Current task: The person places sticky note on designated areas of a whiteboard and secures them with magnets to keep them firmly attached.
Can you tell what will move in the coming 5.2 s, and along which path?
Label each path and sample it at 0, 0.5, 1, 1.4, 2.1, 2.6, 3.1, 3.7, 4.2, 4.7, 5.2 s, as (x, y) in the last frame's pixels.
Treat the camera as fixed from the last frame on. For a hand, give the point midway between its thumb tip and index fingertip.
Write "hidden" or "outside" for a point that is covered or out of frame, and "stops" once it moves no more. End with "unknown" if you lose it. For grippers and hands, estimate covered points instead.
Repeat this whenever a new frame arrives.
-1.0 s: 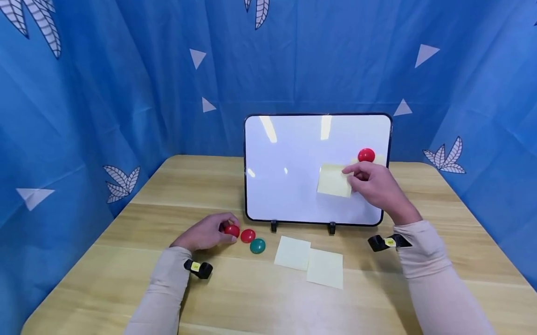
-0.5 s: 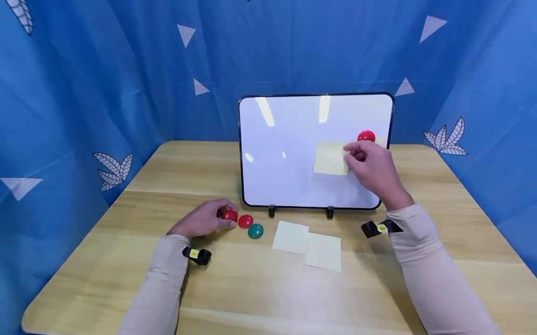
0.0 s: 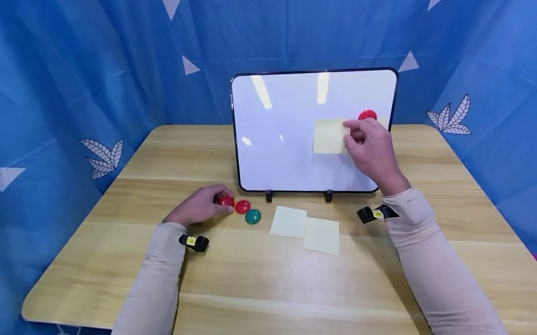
red round magnet: (226, 202) (226, 202) (226, 194) (232, 177) (268, 153) (298, 145) (319, 132) (328, 127) (333, 126) stops
left hand: (229, 206) (230, 204) (228, 196) (234, 174) (266, 152) (297, 142) (319, 128) (326, 123) (332, 123) stops
right hand: (342, 131) (341, 133) (342, 134) (344, 134) (343, 137) (345, 137) (345, 137) (344, 139) stops

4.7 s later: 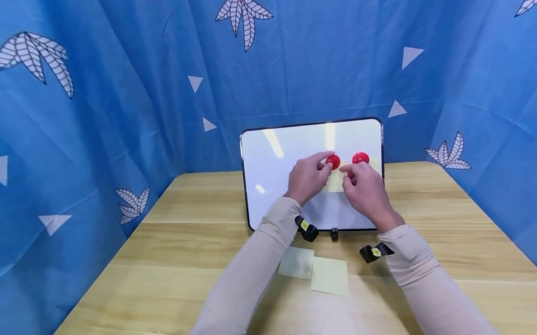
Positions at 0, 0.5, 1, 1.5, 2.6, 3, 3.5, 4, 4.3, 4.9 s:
left hand: (330, 160) (328, 157) (326, 157) (323, 165) (303, 203) (292, 207) (275, 216) (262, 227) (258, 232) (251, 241)
right hand: (339, 176) (339, 176) (341, 175) (341, 175) (336, 183) (332, 190) (322, 206) (323, 220) (322, 236) (320, 257)

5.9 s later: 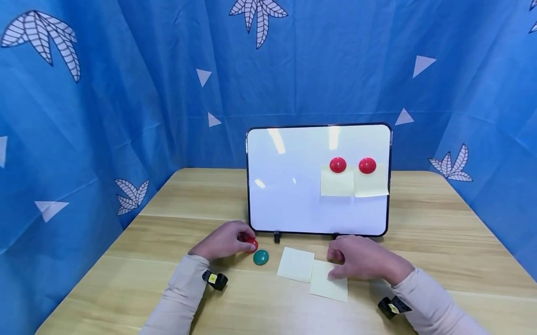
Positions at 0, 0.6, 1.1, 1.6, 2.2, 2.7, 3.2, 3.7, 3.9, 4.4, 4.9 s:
yellow sticky note: (329, 280) (333, 278) (333, 274) (334, 270) (338, 265) (335, 257) (333, 252) (332, 246) (330, 243) (330, 241) (331, 238)
red round magnet: (251, 245) (249, 243) (249, 241) (248, 242) (248, 242) (248, 242) (247, 243) (245, 240) (243, 237) (243, 234) (241, 220)
left hand: (252, 245) (249, 244) (251, 244) (250, 244) (250, 243) (249, 242) (249, 243) (246, 240) (244, 236) (246, 233) (242, 218)
right hand: (328, 271) (335, 269) (335, 266) (336, 257) (334, 248) (335, 244) (333, 243) (331, 236) (332, 234) stops

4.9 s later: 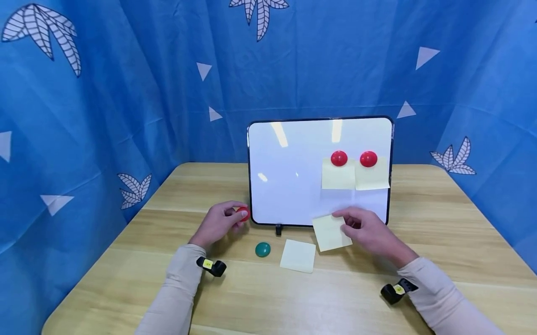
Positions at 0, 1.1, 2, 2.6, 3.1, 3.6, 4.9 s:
yellow sticky note: (332, 232) (331, 227) (329, 225) (324, 216) (316, 203) (307, 185) (298, 170)
red round magnet: (243, 214) (238, 202) stops
left hand: (244, 212) (236, 199) stops
right hand: (333, 224) (334, 219) (332, 216) (329, 208) (321, 194) (311, 176) (305, 165)

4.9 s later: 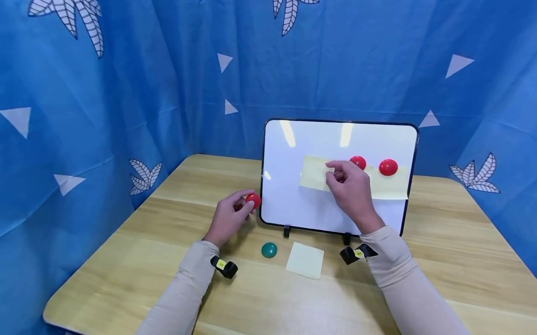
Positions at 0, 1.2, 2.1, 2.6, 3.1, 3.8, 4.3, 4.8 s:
red round magnet: (253, 201) (294, 180) (308, 169) (314, 167) (319, 164) (322, 160) stops
left hand: (251, 197) (294, 175) (308, 163) (315, 161) (319, 159) stops

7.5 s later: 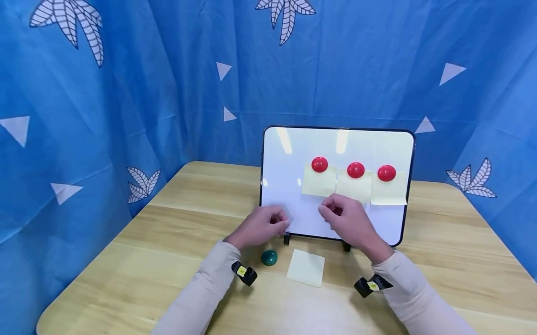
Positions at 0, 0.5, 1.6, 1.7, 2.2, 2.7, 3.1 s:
left hand: (284, 227) (276, 243) (271, 257) stops
right hand: (317, 210) (313, 229) (317, 259) (316, 261) (319, 270) (319, 268) (316, 264)

